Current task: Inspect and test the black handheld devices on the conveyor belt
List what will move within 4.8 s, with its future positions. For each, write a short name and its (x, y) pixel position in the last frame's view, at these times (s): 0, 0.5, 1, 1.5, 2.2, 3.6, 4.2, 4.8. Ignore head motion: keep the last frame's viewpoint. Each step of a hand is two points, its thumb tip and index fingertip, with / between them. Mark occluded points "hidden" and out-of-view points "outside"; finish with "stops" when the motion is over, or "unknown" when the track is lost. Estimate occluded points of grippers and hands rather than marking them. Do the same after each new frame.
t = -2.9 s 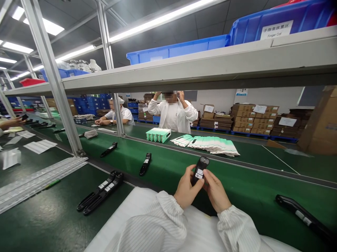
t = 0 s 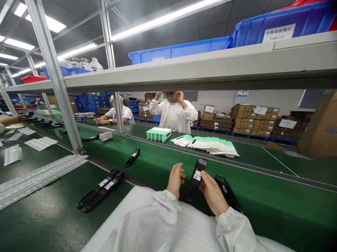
black handheld device: (197, 178) (199, 190) (201, 183) (315, 220) stops
black handheld device: (133, 157) (133, 157) (133, 157) (148, 159) (169, 167) (198, 177) (194, 180) (198, 179)
left hand: (180, 164)/(183, 165) (177, 164)/(179, 166) (179, 168)/(180, 167) (156, 163)/(154, 155) (172, 162)/(179, 164) (195, 173)/(194, 166) (180, 164)/(185, 168) (199, 182)/(196, 183)
right hand: (202, 171)/(196, 172) (196, 178)/(195, 185) (203, 184)/(202, 176) (189, 191)/(185, 192) (190, 185)/(187, 187) (203, 171)/(196, 170) (202, 172)/(196, 173) (204, 171)/(199, 174)

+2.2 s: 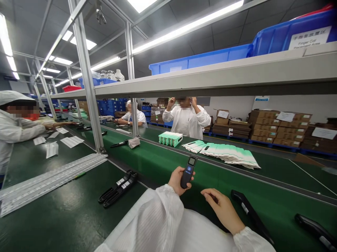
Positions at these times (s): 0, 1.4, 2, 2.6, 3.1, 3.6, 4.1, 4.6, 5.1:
black handheld device: (188, 172) (222, 186) (217, 188) (220, 188) (219, 190) (219, 191) (218, 192) (224, 191) (244, 210)
left hand: (186, 167)/(193, 169) (211, 181)/(209, 173) (194, 170)/(199, 175) (215, 191)/(212, 192) (217, 200)/(212, 196) (216, 200)/(211, 198) (216, 201)/(212, 196) (212, 200)/(213, 196) (208, 204)/(210, 205)
right hand: (205, 193)/(201, 195) (219, 180)/(212, 178) (218, 181)/(211, 181) (220, 180)/(215, 182) (222, 180)/(215, 183) (221, 180)/(214, 184) (219, 181)/(213, 183) (224, 191)/(223, 185) (209, 208)/(205, 205)

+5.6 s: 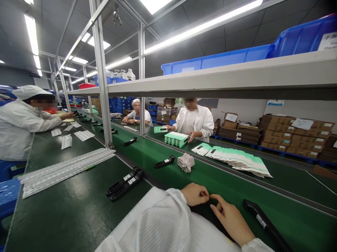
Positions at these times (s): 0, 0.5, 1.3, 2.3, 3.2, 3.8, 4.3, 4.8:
black handheld device: (164, 162) (174, 165) (203, 176) (226, 177) (230, 197) (229, 194) (249, 216) (249, 216)
left hand: (207, 198)/(209, 199) (173, 170)/(169, 161) (194, 167)/(203, 173) (217, 187)/(211, 174) (200, 172)/(204, 178) (209, 183)/(210, 186) (213, 194)/(215, 197) (193, 183)/(191, 170)
right hand: (213, 206)/(209, 201) (210, 206)/(207, 209) (214, 197)/(210, 199) (228, 184)/(218, 181) (226, 186)/(217, 187) (224, 197)/(219, 186) (206, 208)/(201, 212) (205, 207)/(200, 212)

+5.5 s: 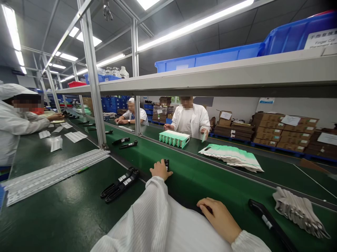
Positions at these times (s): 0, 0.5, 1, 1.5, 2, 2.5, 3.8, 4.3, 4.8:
black handheld device: (166, 165) (187, 170) (215, 171) (229, 180) (223, 187) (222, 193) outside stops
black handheld device: (128, 145) (128, 145) (128, 145) (128, 145) (128, 145) (128, 145) (128, 145) (165, 161) (173, 168)
left hand: (171, 172)/(165, 164) (184, 162)/(190, 167) (206, 177)/(207, 173) (219, 190)/(214, 174) (193, 168)/(199, 175) (197, 171)/(202, 178) (207, 186)/(209, 189) (171, 172)/(166, 161) (176, 174)/(172, 170)
right hand: (201, 204)/(196, 210) (203, 199)/(199, 202) (220, 182)/(213, 181) (223, 180)/(214, 178) (222, 182)/(215, 182) (221, 182)/(214, 184) (201, 206)/(194, 207) (200, 205)/(195, 209) (200, 204)/(195, 210)

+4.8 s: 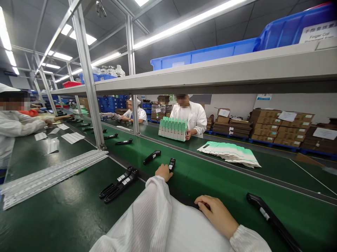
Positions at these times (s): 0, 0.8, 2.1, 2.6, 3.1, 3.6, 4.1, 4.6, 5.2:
black handheld device: (171, 166) (207, 172) (225, 186) (222, 191) (223, 195) (227, 189) (328, 240) stops
black handheld device: (152, 157) (152, 157) (174, 163) (180, 166) (183, 169) (197, 174) (212, 174) (217, 184) (215, 191)
left hand: (175, 172)/(171, 168) (199, 169)/(203, 171) (168, 165)/(167, 158) (169, 166)/(173, 162) (180, 173)/(181, 166) (192, 166)/(200, 171) (211, 184)/(207, 169) (213, 182)/(211, 173) (194, 166)/(198, 173)
right hand: (199, 201)/(194, 207) (215, 180)/(209, 177) (220, 177)/(211, 176) (219, 178)/(210, 180) (217, 181)/(214, 186) (223, 189)/(222, 186) (218, 178)/(209, 175) (220, 178)/(212, 178) (217, 180)/(209, 183)

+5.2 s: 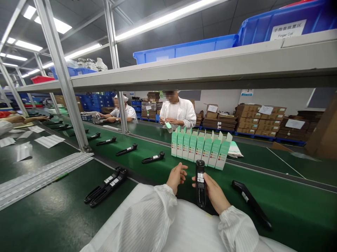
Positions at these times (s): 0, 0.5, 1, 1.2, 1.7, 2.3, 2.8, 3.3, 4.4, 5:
black handheld device: (201, 183) (206, 180) (220, 189) stops
black handheld device: (153, 158) (153, 158) (169, 162) (175, 163) (186, 170) (198, 170) (199, 179) (198, 181) hidden (228, 194)
black handheld device: (126, 150) (126, 150) (126, 150) (126, 150) (126, 150) (126, 150) (126, 150) (170, 160) (201, 170) (199, 184)
left hand: (182, 162)/(187, 168) (188, 170)/(190, 171) (167, 168)/(166, 160) (174, 167)/(175, 166) (184, 161)/(193, 166) (199, 180)/(197, 165) (174, 162)/(171, 152) (169, 166)/(170, 162) (205, 179)/(199, 164) (178, 161)/(182, 164)
right hand: (204, 172)/(197, 177) (206, 182)/(206, 174) (197, 185)/(193, 181) (198, 183)/(194, 180) (200, 176)/(197, 175) (206, 171)/(198, 169) (205, 172)/(198, 173) (204, 173)/(197, 174) (205, 171)/(198, 169) (200, 174)/(194, 179)

